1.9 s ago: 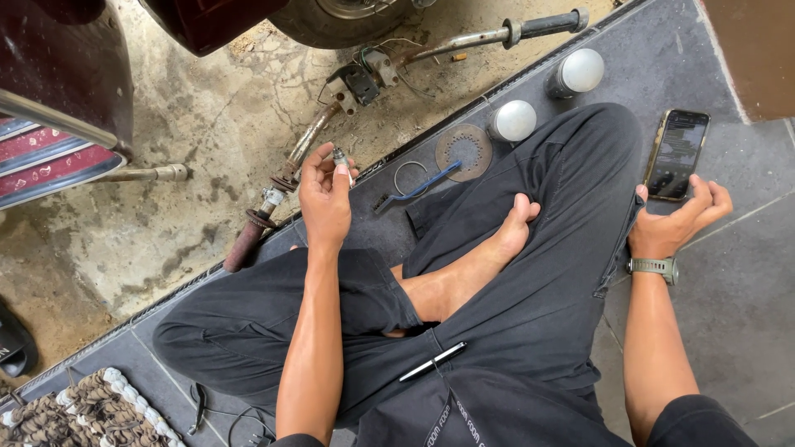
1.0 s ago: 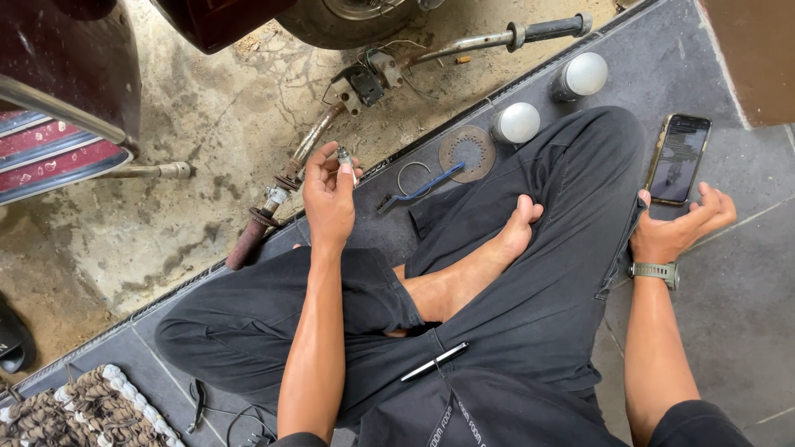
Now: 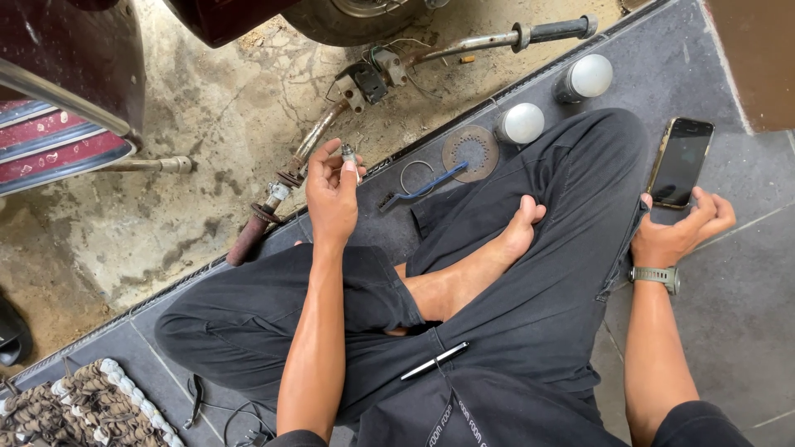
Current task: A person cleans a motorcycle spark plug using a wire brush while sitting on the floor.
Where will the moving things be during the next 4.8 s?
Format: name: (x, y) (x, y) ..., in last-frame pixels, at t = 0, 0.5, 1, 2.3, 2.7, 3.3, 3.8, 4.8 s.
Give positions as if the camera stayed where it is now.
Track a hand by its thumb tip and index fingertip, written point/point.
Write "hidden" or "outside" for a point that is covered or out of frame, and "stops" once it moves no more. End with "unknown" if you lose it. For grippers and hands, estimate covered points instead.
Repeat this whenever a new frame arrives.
right hand: (648, 192)/(694, 188) (653, 204)/(669, 199) (653, 197)/(673, 201) (652, 198)/(670, 196) (652, 198)/(666, 198) (650, 197)/(692, 189) (645, 189)/(687, 179) (644, 191)/(682, 189)

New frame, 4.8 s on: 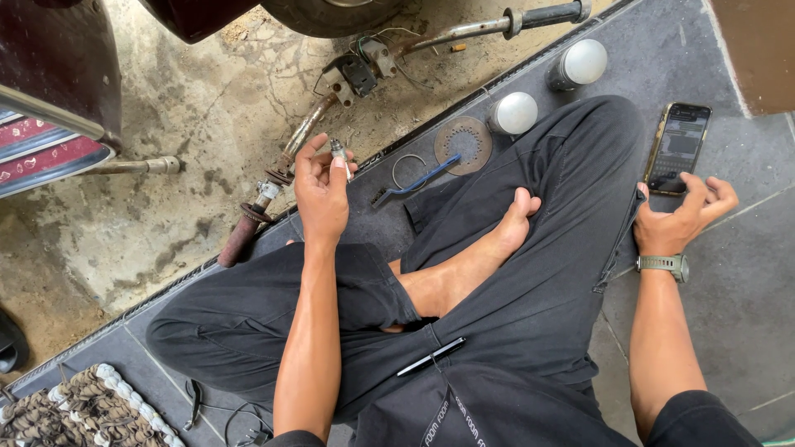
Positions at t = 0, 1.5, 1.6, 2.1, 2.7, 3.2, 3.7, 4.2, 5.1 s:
right hand: (641, 178)/(681, 176) (641, 178)/(683, 178) (643, 178)/(682, 178) (644, 181)/(673, 179) (648, 184)/(657, 172) (648, 180)/(691, 166) (645, 175)/(683, 165) (645, 182)/(688, 175) (650, 181)/(682, 177)

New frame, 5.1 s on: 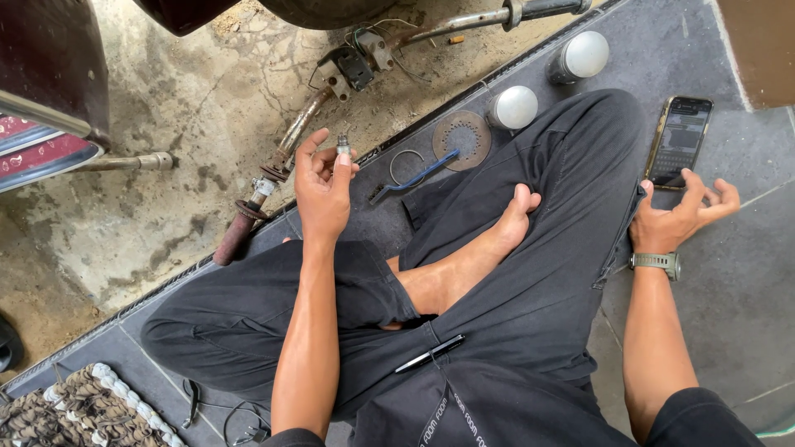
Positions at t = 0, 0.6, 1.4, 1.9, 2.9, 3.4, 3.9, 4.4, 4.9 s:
right hand: (650, 176)/(682, 171) (644, 180)/(683, 164) (645, 177)/(678, 164) (649, 176)/(666, 165) (647, 176)/(692, 159) (654, 179)/(685, 169) (650, 190)/(665, 166) (651, 178)/(692, 160) (647, 186)/(660, 162)

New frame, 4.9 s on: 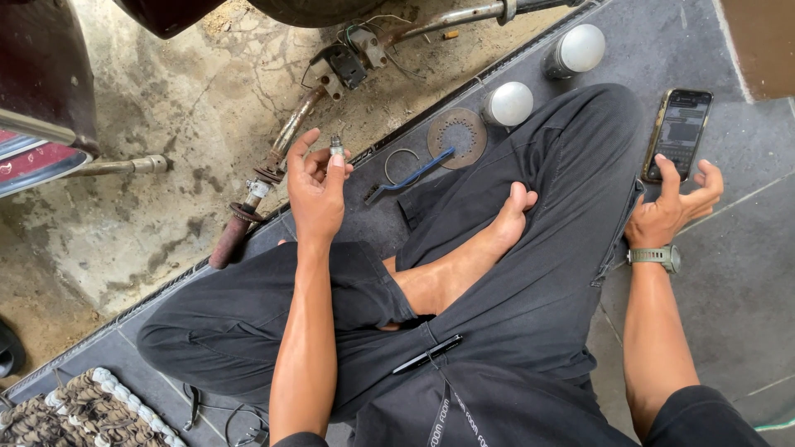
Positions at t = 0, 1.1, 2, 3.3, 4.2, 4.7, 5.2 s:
blue-handled wire brush: (411, 176) (411, 176) (411, 176) (386, 135) (383, 124) stops
left hand: (338, 157)/(318, 134) (337, 156)/(318, 134) (338, 155)/(318, 131) (332, 153)/(324, 136) (333, 157)/(330, 139) (332, 155)/(333, 132) (334, 155)/(336, 127)
right hand: (645, 181)/(658, 157) (648, 179)/(669, 164) (654, 164)/(695, 147) (390, 134)/(388, 134) (359, 139)/(364, 139) stops

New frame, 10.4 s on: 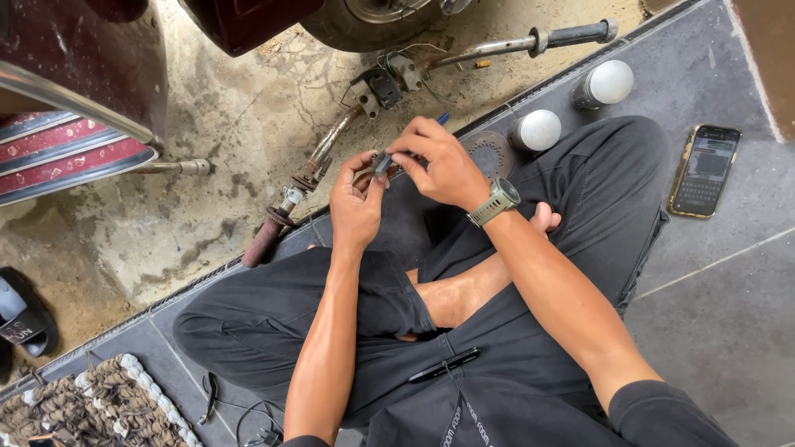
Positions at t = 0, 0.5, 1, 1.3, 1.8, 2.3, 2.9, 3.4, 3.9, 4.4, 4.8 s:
right hand: (394, 152)/(391, 153) (395, 149)/(392, 151) (398, 149)/(393, 148) (404, 140)/(400, 139) (398, 148)/(394, 144) (400, 149)/(402, 145) (392, 156)/(397, 154) (399, 146)/(401, 144) (399, 145)/(399, 142) (397, 151)/(393, 149) (405, 139)/(402, 139)

